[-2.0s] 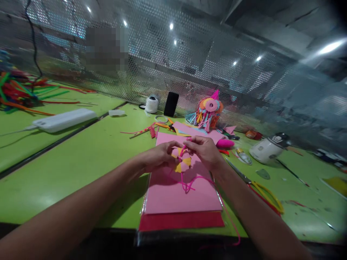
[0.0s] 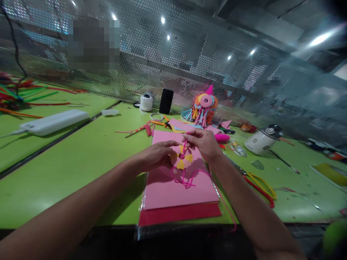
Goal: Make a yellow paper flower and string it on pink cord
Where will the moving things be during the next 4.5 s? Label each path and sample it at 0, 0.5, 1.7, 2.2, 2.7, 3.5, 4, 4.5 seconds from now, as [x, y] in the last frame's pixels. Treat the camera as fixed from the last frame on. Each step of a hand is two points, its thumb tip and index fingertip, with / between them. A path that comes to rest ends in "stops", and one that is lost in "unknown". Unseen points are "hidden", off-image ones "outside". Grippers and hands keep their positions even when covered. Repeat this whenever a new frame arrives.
yellow and pink paper flower: [182, 157] [183, 157] [182, 150] stops
left hand: [178, 155]/[183, 145] [183, 151]/[183, 149] [184, 145]/[180, 143] [184, 145]/[181, 146] [184, 144]/[182, 145] [188, 151]/[185, 149] stops
right hand: [184, 136]/[184, 139] [185, 136]/[184, 137] [187, 140]/[187, 142] [186, 141]/[184, 142] [190, 139]/[188, 139] [179, 136]/[180, 139] [192, 139]/[194, 142] [203, 141]/[200, 138]

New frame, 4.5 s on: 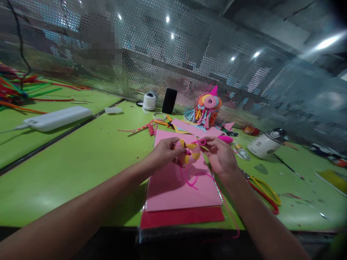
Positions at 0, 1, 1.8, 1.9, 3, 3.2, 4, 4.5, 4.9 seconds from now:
yellow and pink paper flower: [189, 152] [191, 152] [201, 151] [200, 152] [203, 155] [203, 155] [203, 156] [203, 157] [202, 151]
pink cord: [191, 178] [192, 176] [202, 173] [203, 168] [220, 167] [220, 168] [222, 170] [221, 169] [209, 162]
left hand: [191, 151]/[187, 150] [186, 143]/[191, 149] [192, 148]/[201, 147] [191, 150]/[203, 147] [193, 160]/[206, 155] [193, 160]/[206, 155] [194, 163]/[201, 155] [193, 164]/[202, 158] [195, 155]/[206, 152]
right hand: [208, 143]/[205, 140] [199, 147]/[197, 144] [208, 153]/[207, 148] [209, 155]/[208, 150] [217, 168]/[217, 157] [218, 168]/[217, 157] [219, 172]/[219, 160] [220, 172]/[217, 158] [212, 155]/[209, 148]

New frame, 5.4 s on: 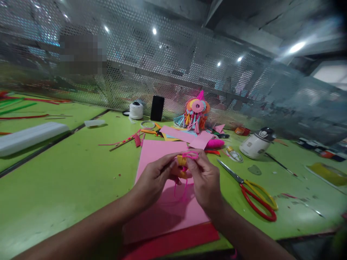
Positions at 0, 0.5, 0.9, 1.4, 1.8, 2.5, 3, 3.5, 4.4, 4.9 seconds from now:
yellow and pink paper flower: [183, 166] [176, 166] [176, 167] [178, 168] [179, 167] [174, 161] [172, 166] [173, 167] [165, 173] [166, 173]
pink cord: [184, 189] [182, 197] [183, 202] [183, 203] [185, 201] [184, 198] [181, 200] [174, 150] [167, 153] [167, 155]
left hand: [181, 163]/[186, 156] [172, 157]/[176, 158] [175, 161]/[177, 164] [178, 164]/[182, 162] [186, 184]/[184, 161] [174, 174]/[178, 153] [168, 152]/[171, 161] [167, 152]/[173, 162] [162, 149]/[176, 160] [164, 150]/[176, 160]
right hand: [190, 159]/[182, 159] [183, 160]/[182, 169] [184, 160]/[179, 167] [188, 158]/[177, 155] [189, 157]/[179, 156] [199, 150]/[183, 145] [165, 181]/[175, 152] [166, 189]/[175, 150] [160, 195]/[167, 156] [160, 191]/[165, 158]

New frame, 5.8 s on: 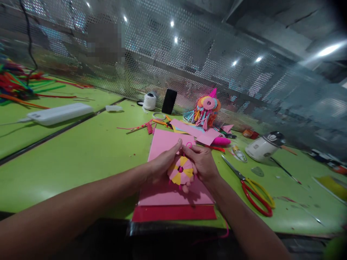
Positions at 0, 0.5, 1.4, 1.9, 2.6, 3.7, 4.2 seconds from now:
yellow and pink paper flower: [181, 170] [178, 158] [162, 137] [160, 136] [170, 160] stops
pink cord: [189, 145] [184, 178] [171, 157] [171, 163] [184, 184] stops
left hand: [182, 141]/[195, 167] [185, 145]/[189, 151] [160, 123]/[172, 123] [159, 121]/[170, 120] [178, 143]/[188, 152] [180, 142]/[183, 151] [182, 143]/[187, 160]
right hand: [183, 148]/[182, 154] [189, 142]/[184, 147] [174, 163]/[176, 176] [173, 174]/[177, 187] [179, 138]/[183, 152] [168, 132]/[172, 138] [169, 132]/[173, 139]

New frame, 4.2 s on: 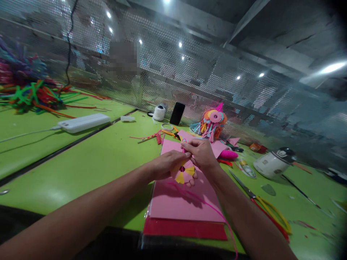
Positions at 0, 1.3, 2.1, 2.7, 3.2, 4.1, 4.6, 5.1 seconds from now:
yellow and pink paper flower: [183, 170] [182, 158] [182, 159] [178, 157] [181, 153] [177, 152] [166, 142] [167, 135]
pink cord: [194, 196] [187, 190] [189, 191] [187, 191] [188, 187] [177, 184] [175, 159] [193, 169]
left hand: [194, 155]/[199, 172] [185, 143]/[190, 150] [184, 143]/[182, 157] [181, 141]/[187, 149] [181, 143]/[189, 146] [175, 139]/[182, 142] [165, 131]/[172, 130] [163, 126]/[171, 124]
right hand: [181, 144]/[184, 151] [180, 159]/[182, 158] [180, 161]/[180, 158] [181, 162]/[180, 167] [183, 157]/[180, 161] [177, 163]/[176, 172] [182, 166]/[181, 169] [222, 196]/[215, 195]

